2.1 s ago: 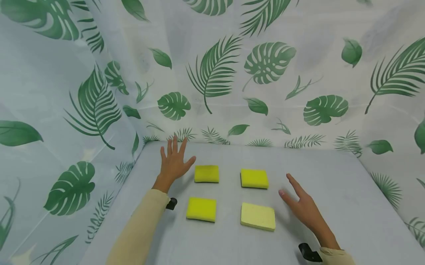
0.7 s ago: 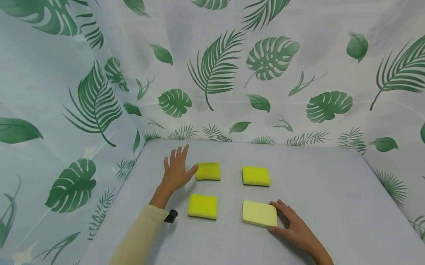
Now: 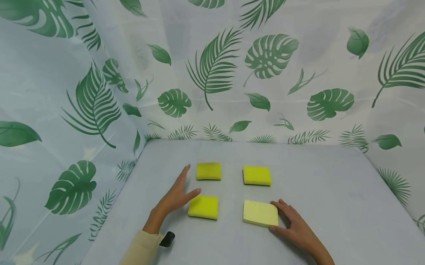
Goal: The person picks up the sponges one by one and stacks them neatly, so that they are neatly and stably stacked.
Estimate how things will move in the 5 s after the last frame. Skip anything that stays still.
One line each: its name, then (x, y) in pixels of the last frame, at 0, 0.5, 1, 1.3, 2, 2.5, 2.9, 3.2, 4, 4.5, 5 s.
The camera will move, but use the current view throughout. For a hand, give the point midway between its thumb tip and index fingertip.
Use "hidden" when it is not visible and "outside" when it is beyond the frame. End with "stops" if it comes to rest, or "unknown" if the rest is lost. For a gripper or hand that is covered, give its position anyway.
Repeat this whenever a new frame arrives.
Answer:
yellow sponge: (203, 207) (203, 207) (204, 207) (204, 206) (220, 201) (239, 201) (255, 207) (262, 208) stops
left hand: (203, 177) (206, 193) (206, 201) (207, 203) (223, 198) (241, 199) (256, 204) (262, 206) (263, 206) (257, 199) (234, 186)

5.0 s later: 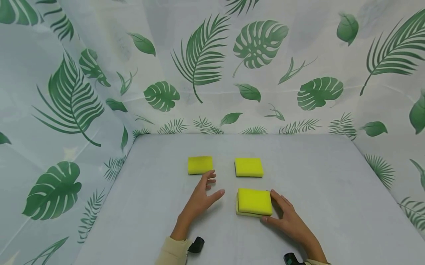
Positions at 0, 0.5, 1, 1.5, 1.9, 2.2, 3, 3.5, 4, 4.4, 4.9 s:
darker yellow sponge: (200, 165) (200, 165) (200, 165) (200, 165) (200, 165) (200, 165) (203, 167) (202, 168) (204, 167) (212, 169) (225, 172)
left hand: (226, 180) (207, 170) (198, 162) (200, 164) (201, 164) (201, 164) (203, 167) (202, 168) (204, 167) (211, 169) (225, 172)

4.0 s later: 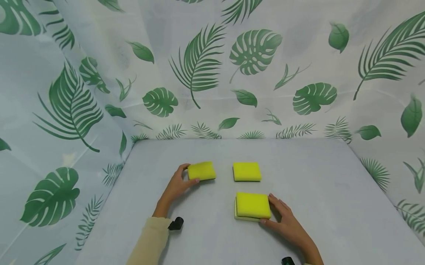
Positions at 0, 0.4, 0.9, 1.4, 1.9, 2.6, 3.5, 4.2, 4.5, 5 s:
darker yellow sponge: (202, 172) (210, 173) (223, 176) (238, 184) (250, 194) (253, 199) stops
left hand: (202, 171) (209, 173) (222, 176) (236, 183) (247, 191) (252, 196) (243, 186) (231, 178) (228, 175) (231, 167)

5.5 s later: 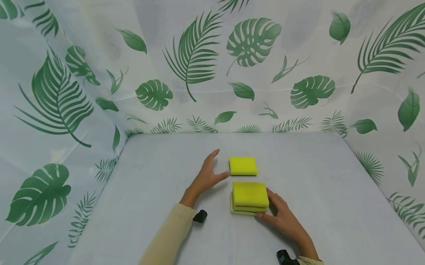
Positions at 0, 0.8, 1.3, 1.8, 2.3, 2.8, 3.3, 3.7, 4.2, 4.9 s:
left hand: (231, 160) (238, 164) stops

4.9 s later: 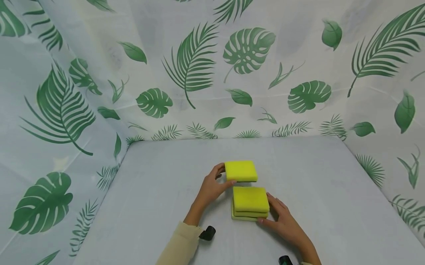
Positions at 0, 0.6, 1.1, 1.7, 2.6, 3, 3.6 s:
yellow sponge: (241, 172) (245, 176) (250, 184) (252, 192) stops
left hand: (238, 171) (241, 177) (245, 185) (247, 191) (248, 193) unknown

